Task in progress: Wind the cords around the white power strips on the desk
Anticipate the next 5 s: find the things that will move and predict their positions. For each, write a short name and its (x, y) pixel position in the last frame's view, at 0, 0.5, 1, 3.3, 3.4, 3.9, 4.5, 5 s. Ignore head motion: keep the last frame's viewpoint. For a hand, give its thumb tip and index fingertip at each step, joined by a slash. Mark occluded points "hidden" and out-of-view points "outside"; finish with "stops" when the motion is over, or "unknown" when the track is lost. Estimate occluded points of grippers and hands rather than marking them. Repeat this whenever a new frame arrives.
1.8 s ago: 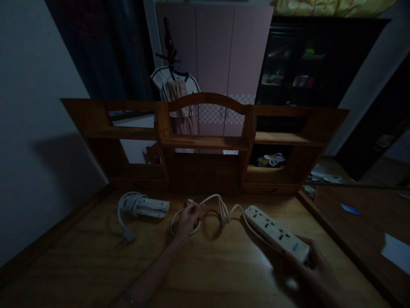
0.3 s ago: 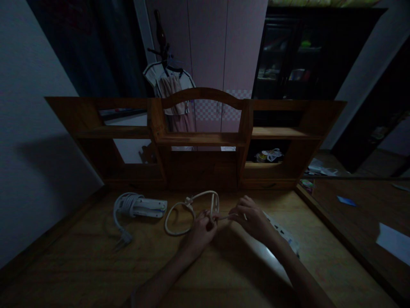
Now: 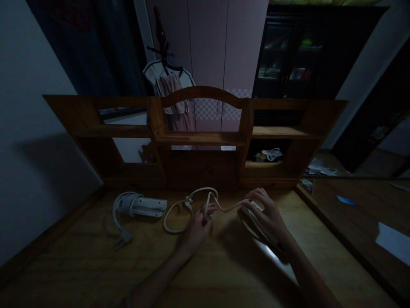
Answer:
white power strip with cord: (264, 229) (269, 228) (274, 227) outside (334, 186) (208, 200) (179, 189) (150, 180)
left hand: (209, 217)/(217, 210) (206, 223)/(217, 219) (199, 195)/(198, 187) (223, 217)/(228, 201) (237, 218)/(243, 199) (221, 203)/(224, 182) (181, 181)/(189, 172) (147, 172)/(160, 159)
right hand: (247, 203)/(247, 203) (270, 188)/(270, 188) unknown

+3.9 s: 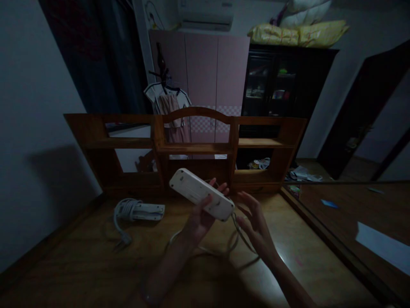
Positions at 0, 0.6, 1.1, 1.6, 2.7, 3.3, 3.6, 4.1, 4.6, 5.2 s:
white power strip with cord: (202, 194) (179, 188) (157, 178) (167, 184) (199, 220) (212, 245) (212, 247) (207, 244) (203, 247) (196, 232)
left hand: (211, 195)/(214, 181) (179, 182)/(186, 175) (155, 172)/(164, 163) (172, 179)/(177, 173) (202, 212)/(205, 211) (212, 234)/(223, 228) (213, 239)/(223, 230) (211, 225)/(224, 230) (209, 232)/(221, 238) (201, 206)/(210, 213)
right hand: (238, 218)/(240, 200) (221, 300)/(209, 261) (234, 263)/(235, 275) (303, 202)/(304, 199) (234, 235)/(235, 233) (233, 212)/(234, 210) (228, 210)/(229, 210) (222, 208)/(220, 215) (220, 213)/(218, 218) (212, 216)/(206, 215)

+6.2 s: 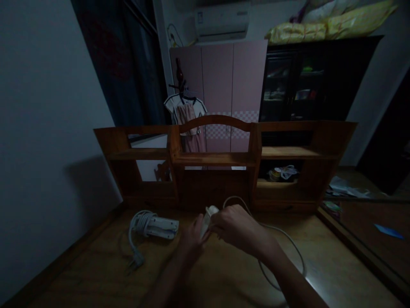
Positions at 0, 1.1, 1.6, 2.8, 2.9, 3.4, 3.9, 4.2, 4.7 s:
white power strip with cord: (207, 224) (206, 225) (190, 228) (207, 263) (215, 267) (220, 276) (214, 269) (210, 248) (202, 235)
left hand: (210, 230)/(207, 215) (208, 232)/(199, 210) (195, 214)/(190, 209) (223, 246)/(226, 237) (228, 260)/(232, 253) (231, 281)/(238, 264) (228, 264)/(227, 244) (219, 237)/(213, 228) (208, 222)/(202, 221)
right hand: (217, 225)/(219, 230) (213, 216)/(219, 225) (218, 218)/(214, 214) (217, 223)/(212, 224) (215, 221)/(210, 221) (209, 221)/(209, 220) (224, 217)/(225, 219) (221, 216)/(225, 224) (217, 210)/(224, 216)

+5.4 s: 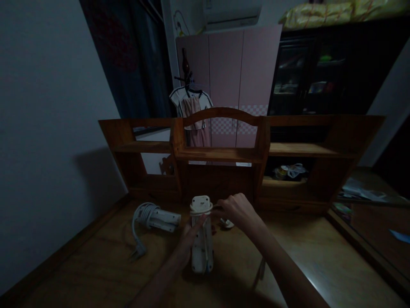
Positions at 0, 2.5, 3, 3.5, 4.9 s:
white power strip with cord: (202, 234) (233, 252) (226, 247) (205, 218) (171, 213)
left hand: (204, 216)/(206, 214) (236, 265)/(238, 239) (226, 260)/(225, 236) (211, 225)/(204, 214) (179, 205)/(176, 202)
right hand: (211, 211)/(225, 210) (225, 211)/(232, 212) (230, 216)/(239, 219) (220, 207)/(228, 218) (253, 210)/(254, 213)

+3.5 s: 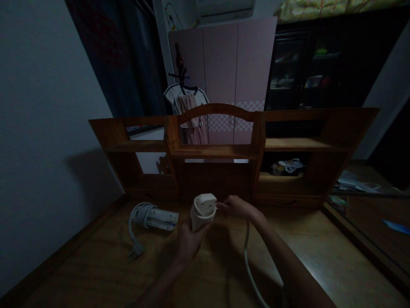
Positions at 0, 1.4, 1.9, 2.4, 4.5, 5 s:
white power strip with cord: (202, 216) (167, 213) (196, 230) (201, 238) (213, 267) (220, 264)
left hand: (208, 222)/(201, 212) (175, 204)/(173, 201) (204, 217)/(205, 221) (209, 220)/(210, 226) unknown
right hand: (217, 205)/(225, 215) (249, 206)/(250, 209) (280, 203)/(292, 207) (244, 201)/(239, 193) (207, 233)/(216, 227) (217, 235)/(215, 230)

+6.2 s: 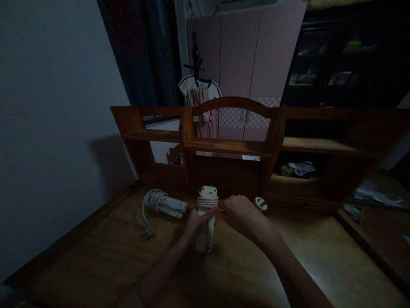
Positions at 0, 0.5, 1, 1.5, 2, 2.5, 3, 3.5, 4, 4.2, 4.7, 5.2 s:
white power strip with cord: (206, 220) (214, 219) (226, 236) (236, 253) (237, 259) (243, 271) (235, 249) (235, 251) (236, 250) (233, 245) (214, 224) (228, 242)
left hand: (214, 208)/(213, 215) (223, 224)/(218, 220) (234, 247)/(234, 239) (242, 262)/(239, 256) (231, 249)/(236, 247) (233, 260)/(241, 257) (221, 240)/(228, 225) (221, 243)/(229, 230) (222, 244)/(228, 232) (230, 249)/(228, 229) (219, 213)/(219, 212) (238, 236)/(230, 218)
right hand: (227, 210)/(226, 214) (220, 219)/(220, 221) (232, 230)/(224, 226) (244, 248)/(235, 243) (242, 253)/(233, 244) (240, 255)/(239, 251) (237, 231)/(232, 226) (237, 227)/(230, 223) (240, 228)/(232, 223) (239, 224)/(232, 222) (231, 208)/(225, 217) (237, 231)/(239, 207)

